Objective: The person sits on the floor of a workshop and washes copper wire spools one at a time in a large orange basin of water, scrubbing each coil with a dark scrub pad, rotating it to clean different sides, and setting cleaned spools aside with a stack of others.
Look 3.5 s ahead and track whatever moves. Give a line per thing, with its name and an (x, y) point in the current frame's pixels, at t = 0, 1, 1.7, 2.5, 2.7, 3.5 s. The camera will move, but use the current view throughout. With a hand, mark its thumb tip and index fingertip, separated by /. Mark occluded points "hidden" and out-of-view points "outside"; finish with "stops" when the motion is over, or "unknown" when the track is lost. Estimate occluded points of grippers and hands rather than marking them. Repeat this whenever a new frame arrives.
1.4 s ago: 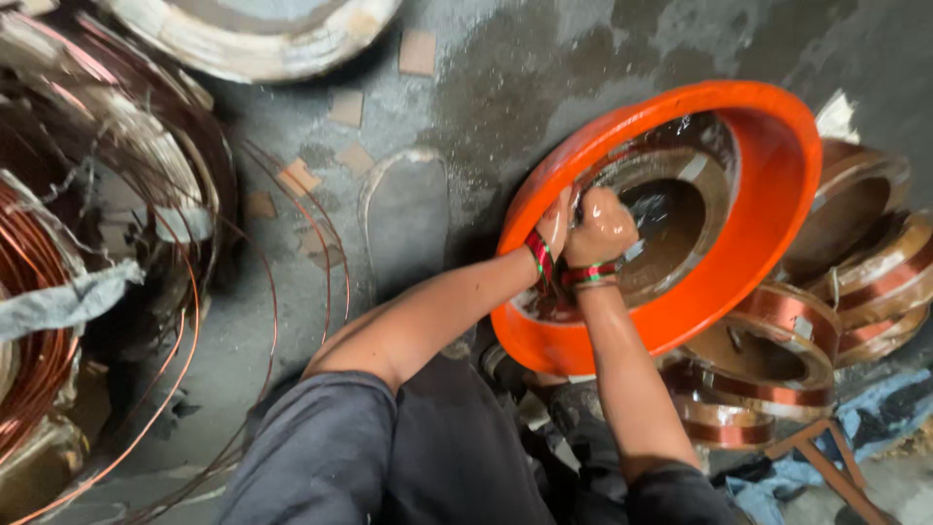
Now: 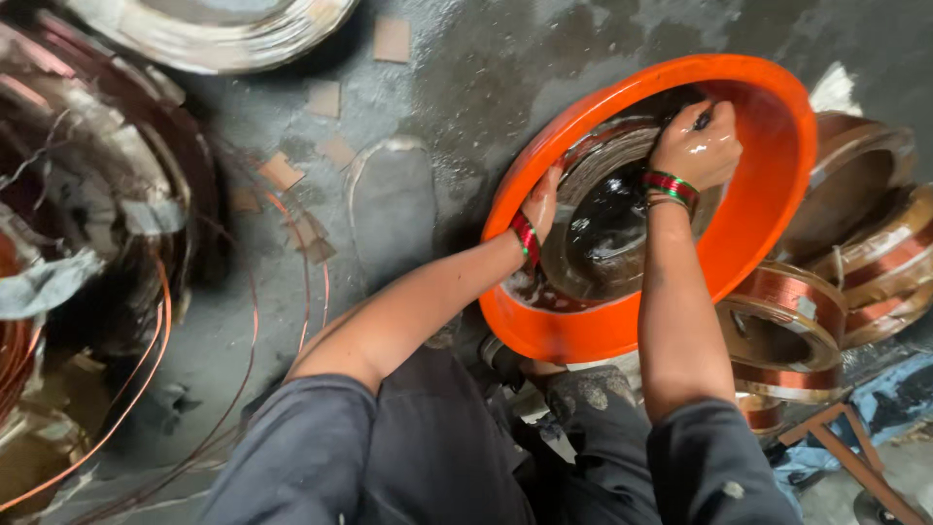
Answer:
paper-wrapped copper wire spool: (620, 211) (637, 204) (641, 203) (628, 221) stops
dark scrub pad: (700, 114) hidden (582, 188) (634, 195) (638, 183) (660, 115)
left hand: (554, 155)/(567, 151) (561, 151)/(578, 154) (568, 143)/(578, 156) (662, 139)/(648, 116) (619, 153)/(613, 112) (563, 149)/(561, 171)
right hand: (666, 117)/(665, 137) (604, 139)/(614, 153) (576, 165)/(586, 173) (614, 198)/(633, 195) (579, 199)/(592, 173) (638, 115)/(643, 136)

